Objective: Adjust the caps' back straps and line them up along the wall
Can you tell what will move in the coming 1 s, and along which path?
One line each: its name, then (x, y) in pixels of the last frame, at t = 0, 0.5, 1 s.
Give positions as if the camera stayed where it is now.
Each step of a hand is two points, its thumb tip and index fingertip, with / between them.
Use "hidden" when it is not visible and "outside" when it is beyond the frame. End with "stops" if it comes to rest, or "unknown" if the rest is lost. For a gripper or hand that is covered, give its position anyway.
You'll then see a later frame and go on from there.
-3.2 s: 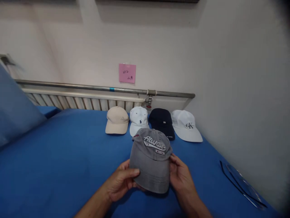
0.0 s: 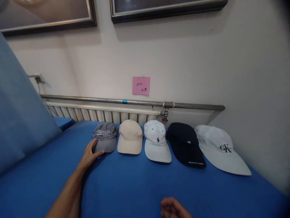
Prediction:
left hand: (104, 149)/(98, 140) (93, 157)/(90, 153) (132, 178)/(130, 165)

